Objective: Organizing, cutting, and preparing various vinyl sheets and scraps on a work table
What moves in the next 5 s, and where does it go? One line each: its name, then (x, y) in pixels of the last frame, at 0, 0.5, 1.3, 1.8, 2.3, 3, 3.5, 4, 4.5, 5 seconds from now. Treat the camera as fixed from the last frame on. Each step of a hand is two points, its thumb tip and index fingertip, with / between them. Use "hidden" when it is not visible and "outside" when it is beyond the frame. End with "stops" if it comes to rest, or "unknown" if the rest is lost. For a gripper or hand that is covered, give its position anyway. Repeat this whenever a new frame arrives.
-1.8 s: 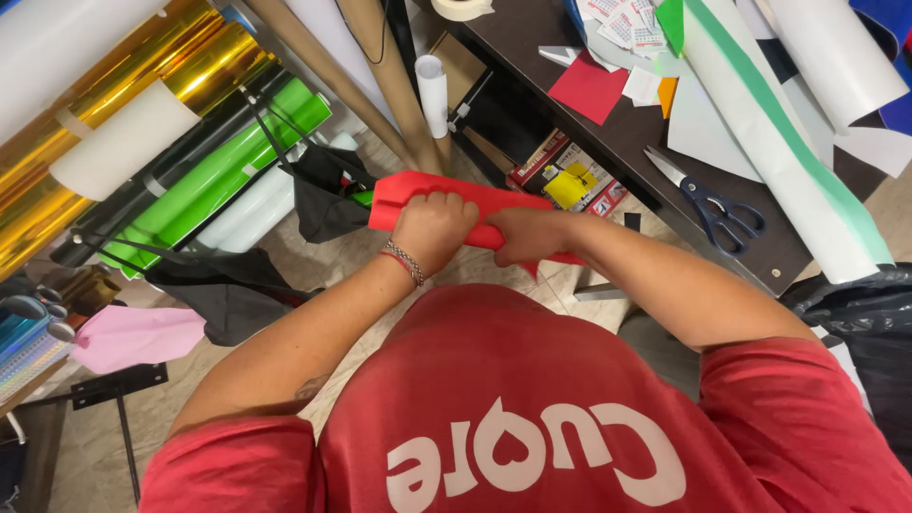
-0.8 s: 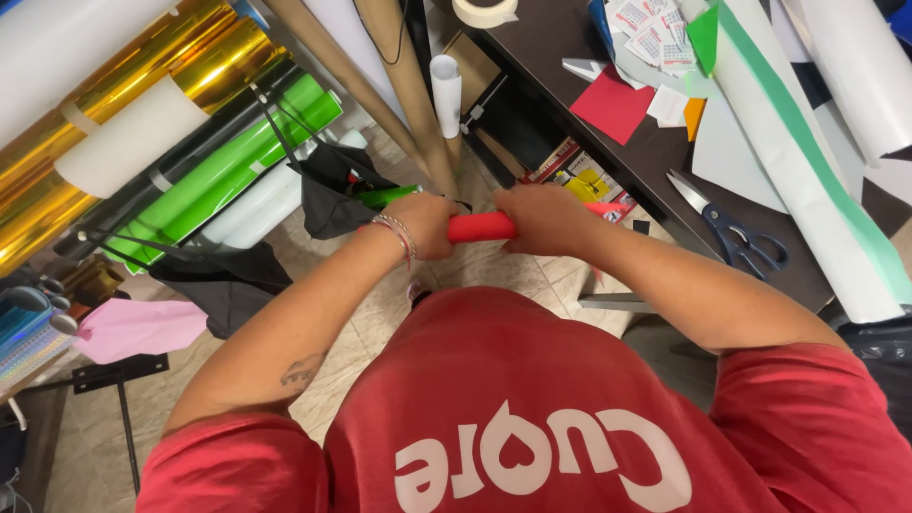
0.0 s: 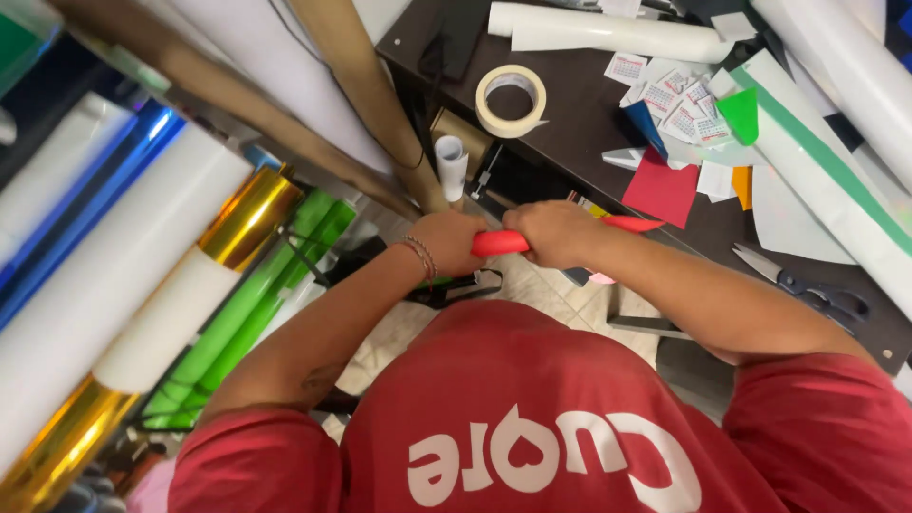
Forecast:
red vinyl sheet: (504, 242) (499, 54) (569, 73) (588, 48) (600, 75) (588, 75) (580, 51) (575, 70) (589, 139) (657, 166)
masking tape roll: (510, 101) (510, 101) (517, 84) (536, 105) (528, 95) (518, 93) stops
left hand: (483, 260)/(481, 241) (469, 144)/(458, 137) (514, 115)/(507, 98) (526, 106)/(526, 87) (526, 120)/(528, 106) (517, 117)/(518, 105) (537, 139)/(532, 124) (533, 164)/(526, 150) (521, 201)/(521, 187) (601, 252)/(588, 233)
right hand: (528, 255)/(512, 235) (592, 119)/(592, 111) (541, 132)/(548, 112) (548, 110)/(548, 102) (539, 117)/(542, 123) (515, 151)/(508, 145) (534, 145)/(536, 103) (524, 167)/(573, 125) (520, 185)/(552, 164) (577, 225)/(595, 191)

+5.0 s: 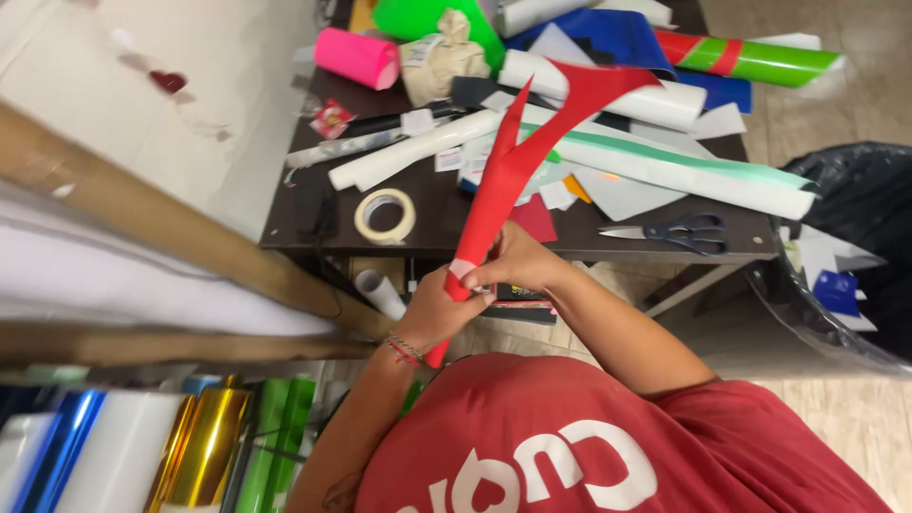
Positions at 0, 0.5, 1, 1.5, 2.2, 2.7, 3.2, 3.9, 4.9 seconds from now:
red vinyl sheet: (487, 217) (615, 182) (700, 158) (802, 179) outside outside outside (791, 240) outside
blue-handled scissors: (670, 234) (670, 234) (684, 236) (889, 302) outside outside outside (903, 260) hidden
left hand: (492, 296)/(477, 288) (607, 242)/(586, 242) (677, 190)/(659, 211) (750, 201)/(729, 222) outside/(895, 233) outside/(875, 210) outside/(895, 225) (792, 265)/(764, 244) outside
right hand: (461, 288)/(459, 257) (707, 222)/(700, 214) (717, 241)/(708, 221) (861, 320)/(886, 282) outside outside outside (893, 290)/(908, 255) unknown

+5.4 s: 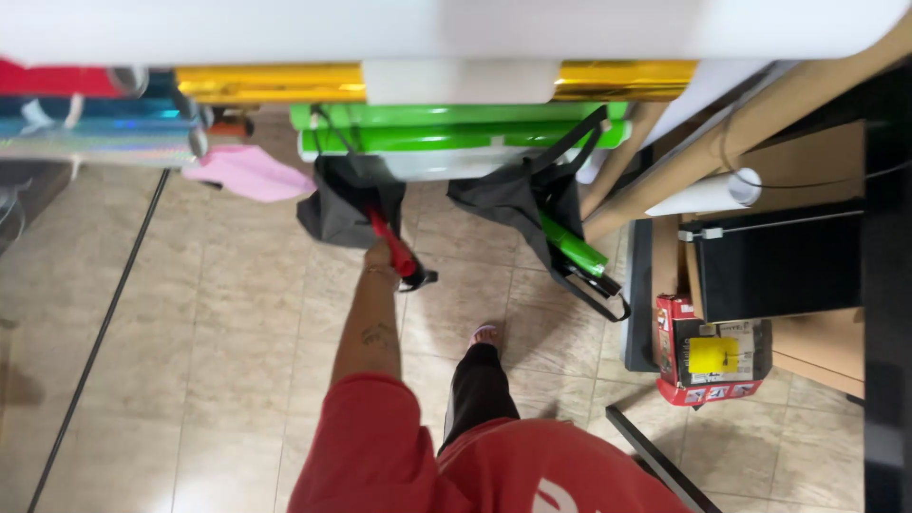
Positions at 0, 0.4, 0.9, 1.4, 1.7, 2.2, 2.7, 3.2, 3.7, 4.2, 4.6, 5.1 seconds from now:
red vinyl sheet: (395, 249) (412, 256) hidden hidden hidden hidden hidden hidden hidden hidden hidden hidden
left hand: (382, 231)/(392, 233) (409, 239)/(377, 251) (593, 355)/(588, 337) (906, 487)/(859, 489) outside outside outside outside outside outside outside outside

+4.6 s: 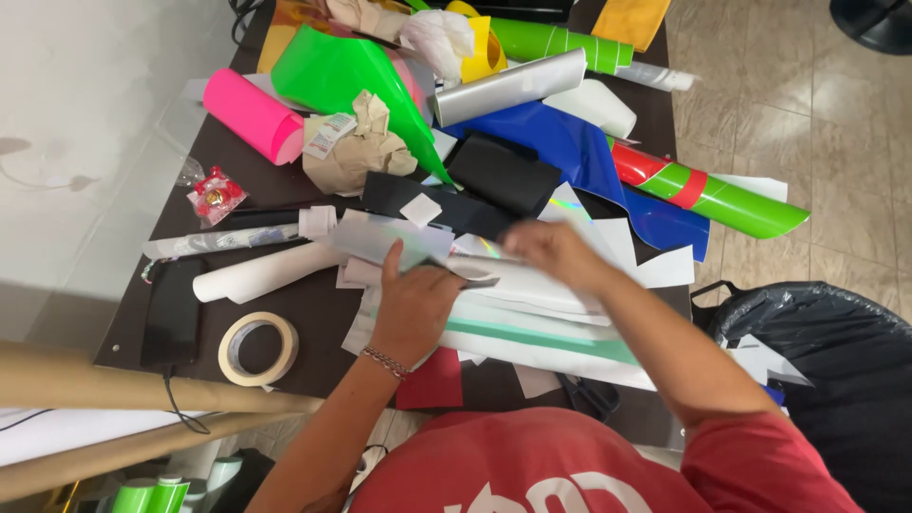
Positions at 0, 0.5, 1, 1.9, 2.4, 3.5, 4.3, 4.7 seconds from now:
black vinyl sheets: (503, 172) (523, 160) (566, 200) (486, 319) (543, 333) outside outside outside
left hand: (461, 285)/(462, 280) (404, 279)/(395, 241) (499, 311)/(476, 248) (422, 249)/(434, 245) (498, 372)/(496, 337) (467, 486)/(479, 428) outside outside
right hand: (515, 251)/(506, 244) (586, 146)/(564, 127) (598, 173)/(603, 162) (564, 272)/(603, 215) (611, 243)/(622, 238) (489, 373)/(503, 367) (524, 267)/(533, 228) (537, 271)/(544, 227)

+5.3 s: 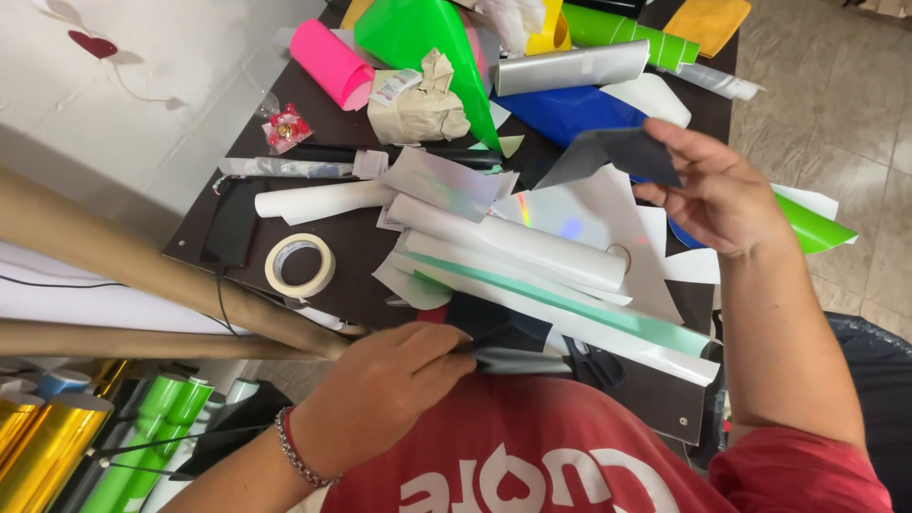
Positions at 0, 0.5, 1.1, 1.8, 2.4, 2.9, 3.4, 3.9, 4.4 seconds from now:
black vinyl sheets: (502, 342) (498, 329) (510, 325) (480, 331) (453, 318) (442, 305) (475, 312) (462, 348) (407, 482)
long black vinyl strip: (613, 154) (552, 281) (479, 271) hidden hidden hidden hidden hidden hidden
black vinyl roll: (399, 155) (399, 155) (399, 155) (399, 155) (391, 148) (386, 134) (467, 100) (530, 164) (487, 253)
left hand: (455, 363)/(466, 359) (448, 312)/(459, 316) (481, 307)/(476, 293) (460, 365)/(466, 351) (446, 361)/(482, 318) (427, 335)/(432, 334) (442, 322)/(460, 323) (372, 344)/(400, 339) outside
right hand: (668, 185)/(649, 132) (596, 302)/(584, 281) (525, 344)/(538, 308) (500, 359)/(505, 345) (480, 164)/(464, 143) (488, 146)/(472, 128) (553, 203)/(538, 185) (570, 225)/(527, 233) (525, 315)/(509, 307)

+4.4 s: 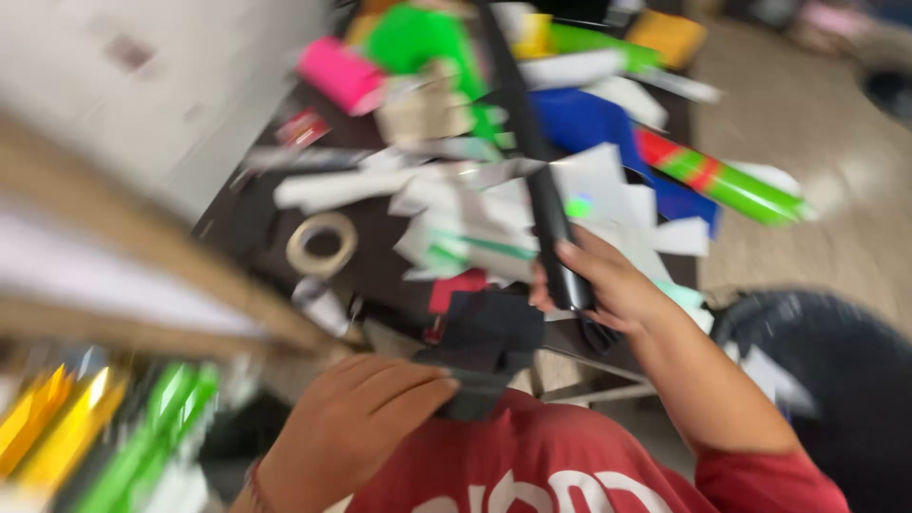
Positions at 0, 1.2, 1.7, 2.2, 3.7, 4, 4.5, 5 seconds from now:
black vinyl sheets: (482, 349) outside outside outside (547, 483) (587, 449) (577, 365) (518, 267)
black vinyl roll: (539, 178) outside outside hidden hidden hidden hidden hidden
left hand: (427, 395)/(450, 384) outside outside outside (536, 509)/(534, 492) (569, 455)/(568, 436) (554, 370)/(556, 349) (504, 261)/(498, 248)
right hand: (564, 242)/(545, 245) outside outside outside (556, 490)/(559, 467) (591, 463)/(605, 452) (576, 379)/(584, 357) (549, 270)/(550, 254)

